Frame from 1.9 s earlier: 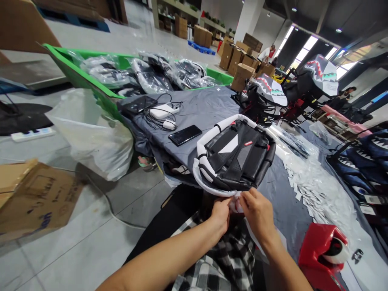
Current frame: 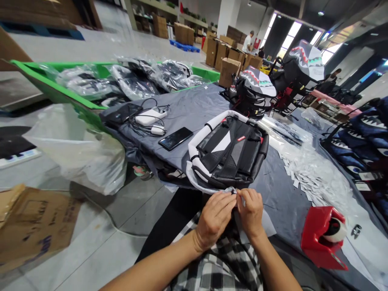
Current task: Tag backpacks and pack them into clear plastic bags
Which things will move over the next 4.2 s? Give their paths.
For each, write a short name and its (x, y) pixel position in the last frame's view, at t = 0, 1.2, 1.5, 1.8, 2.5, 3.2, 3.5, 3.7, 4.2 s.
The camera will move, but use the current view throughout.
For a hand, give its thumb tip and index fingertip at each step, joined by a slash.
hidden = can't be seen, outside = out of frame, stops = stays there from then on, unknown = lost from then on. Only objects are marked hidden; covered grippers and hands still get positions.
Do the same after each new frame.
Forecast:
black and white backpack: (229, 151) (230, 151) (229, 150) (230, 151) (229, 152) (222, 154) (222, 154) (223, 154) (230, 153)
red hang tag: hidden (232, 204) (233, 205) (236, 210) (243, 220) (242, 232) (241, 232) (240, 232) (244, 227)
white tissue paper sheet: (261, 223) (247, 229) (242, 226) (245, 225) (251, 218) stops
piece of clear tape: hidden hidden hidden hidden hidden (337, 263) (339, 257) (338, 266) (256, 214)
left hand: (229, 208)/(239, 201) (227, 195)/(229, 193) (226, 203)/(232, 195) (234, 201)/(238, 201) (240, 195)/(239, 192) (242, 198)/(239, 199) (243, 200)/(238, 199) stops
right hand: (239, 193)/(237, 197) (241, 192)/(239, 197) (240, 191)/(238, 196) (240, 192)/(238, 195) (239, 191)/(240, 195) (353, 264)/(343, 267) (343, 249)/(334, 258) (351, 266)/(343, 274) (258, 217)/(259, 224)

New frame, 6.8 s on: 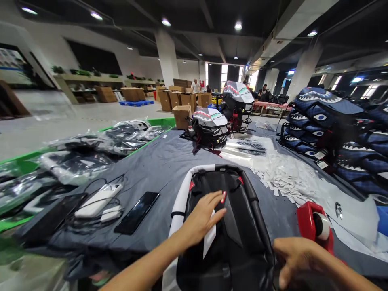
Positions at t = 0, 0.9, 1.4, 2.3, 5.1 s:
black and white backpack: (219, 230) (217, 199) stops
clear plastic bag: hidden (246, 153) (245, 146) (231, 153) (216, 211)
left hand: (223, 210)/(227, 198) (226, 190)/(228, 177) (227, 189)/(228, 177) unknown

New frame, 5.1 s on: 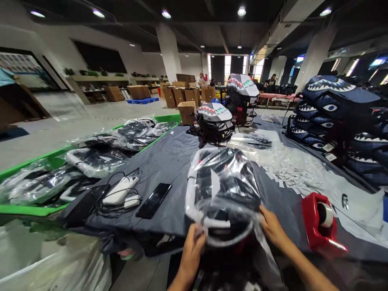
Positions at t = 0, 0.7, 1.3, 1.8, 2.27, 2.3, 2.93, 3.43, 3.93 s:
black and white backpack: (221, 190) (220, 180) stops
clear plastic bag: (223, 198) (220, 198) (225, 195) (223, 193) (223, 193) (223, 193) (223, 193) (231, 185) (225, 195)
white tissue paper sheet: hidden (270, 249) (255, 240) (261, 236) (265, 228) (264, 228) (269, 268) hidden hidden
right hand: (259, 216)/(252, 214) (268, 216)/(267, 214) (288, 232)/(281, 248) (262, 224)/(259, 222) (269, 237)/(272, 242) (270, 239)/(272, 244) (284, 257)/(279, 244) (282, 188)/(273, 185) (287, 231)/(284, 229)

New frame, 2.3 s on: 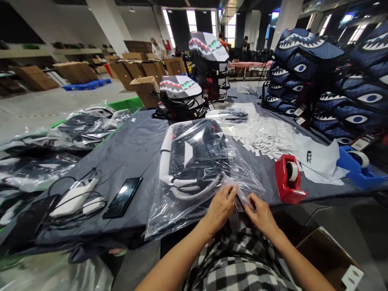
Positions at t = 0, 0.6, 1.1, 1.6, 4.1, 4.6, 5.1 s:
clear plastic bag: (198, 174) (198, 174) (206, 165) (201, 176) (202, 183) (201, 185) (205, 183)
white tissue paper sheet: (241, 196) (248, 226) hidden hidden (230, 175) stops
left hand: (233, 198)/(240, 189) (243, 219)/(242, 223) (243, 156)/(242, 155) (249, 189)/(250, 182) (154, 223)/(152, 228) (148, 228)/(142, 228) (142, 251)/(144, 242)
right hand: (246, 205)/(248, 208) (257, 215)/(253, 207) (252, 157)/(245, 156) (260, 194)/(259, 193) (257, 183)/(262, 193) (254, 191)/(261, 196) (261, 196)/(263, 188)

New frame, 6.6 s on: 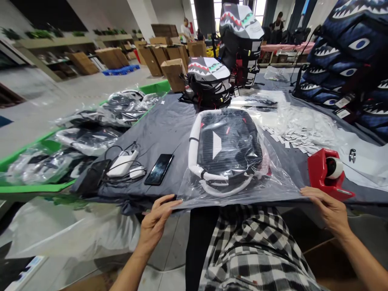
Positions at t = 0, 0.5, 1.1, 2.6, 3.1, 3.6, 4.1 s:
black and white backpack: (226, 150) (226, 150) (231, 150) (232, 143) (230, 143) (227, 145) (226, 143)
clear plastic bag: (232, 162) (231, 161) (233, 159) (232, 153) (231, 154) (229, 152) (227, 151)
piece of clear tape: hidden hidden hidden (350, 179) (350, 200) (242, 174) (237, 172)
left hand: (175, 210)/(178, 206) (175, 180)/(177, 182) (222, 190)/(221, 192) (235, 175)/(225, 183) (234, 175)/(224, 181) (229, 174)/(226, 181) (229, 172)/(226, 180)
right hand: (308, 196)/(302, 198) (293, 174)/(288, 178) (298, 176)/(291, 178) (352, 175)/(350, 183) (352, 193)/(354, 205) (252, 175)/(259, 175) (244, 170)/(250, 165)

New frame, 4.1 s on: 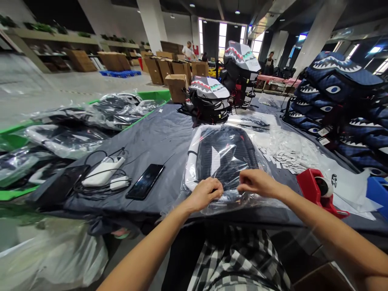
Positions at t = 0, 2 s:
left hand: (223, 190)/(219, 199) (197, 194)/(195, 197)
right hand: (238, 188)/(243, 183) (316, 215)/(317, 228)

